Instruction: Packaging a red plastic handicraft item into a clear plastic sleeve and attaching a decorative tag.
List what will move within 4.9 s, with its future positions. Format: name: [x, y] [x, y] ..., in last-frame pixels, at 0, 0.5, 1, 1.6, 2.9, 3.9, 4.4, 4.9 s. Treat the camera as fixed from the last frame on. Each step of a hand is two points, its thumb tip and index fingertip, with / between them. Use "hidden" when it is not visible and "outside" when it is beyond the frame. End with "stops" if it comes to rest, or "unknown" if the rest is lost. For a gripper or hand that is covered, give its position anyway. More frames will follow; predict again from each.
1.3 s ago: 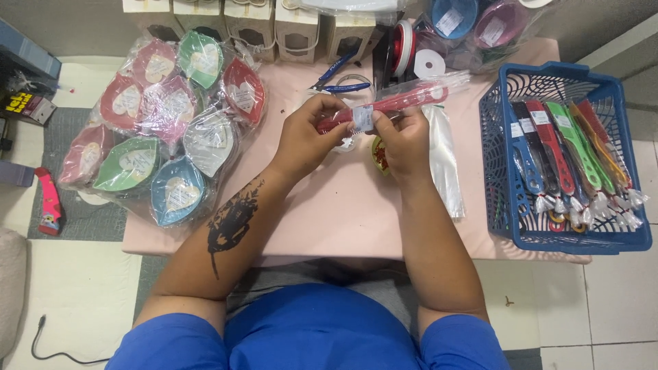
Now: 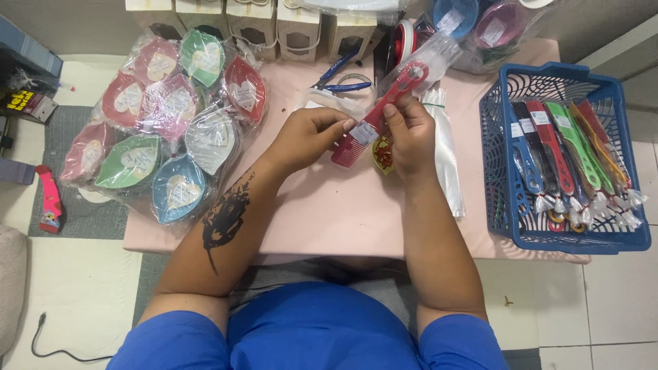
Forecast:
red comb in clear plastic sleeve with tag: [382, 111] [382, 114] [379, 114] [376, 117] [387, 110] [332, 90] [318, 105] [330, 91]
left hand: [350, 125]/[357, 124] [355, 135]/[360, 128] [350, 134]/[354, 128] [353, 133]/[356, 128] [337, 105]/[358, 123] [353, 110]/[352, 101] [303, 85]/[321, 77] [323, 100]/[327, 79]
right hand: [389, 103]/[382, 101] [388, 104]/[382, 104] [387, 105]/[380, 102] [380, 109]/[376, 109] [399, 100]/[395, 99] [366, 122]/[364, 117] [379, 114]/[368, 108] [397, 104]/[387, 93]

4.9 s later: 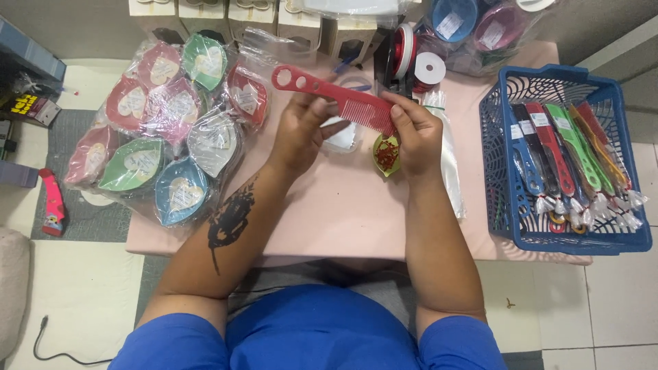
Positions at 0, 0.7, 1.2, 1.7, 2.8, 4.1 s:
red comb in clear plastic sleeve with tag: [331, 94] [327, 103] [326, 104] [324, 101] [312, 95] [299, 107]
left hand: [324, 103]/[328, 82] [358, 124]/[361, 123] [338, 107]/[352, 119] [351, 116]/[357, 118] [329, 102]/[340, 100] [344, 110]/[340, 110]
right hand: [397, 106]/[387, 95] [385, 121]/[374, 103] [377, 119]/[367, 106] [373, 123]/[365, 109] [356, 131]/[348, 107] [419, 93]/[418, 89]

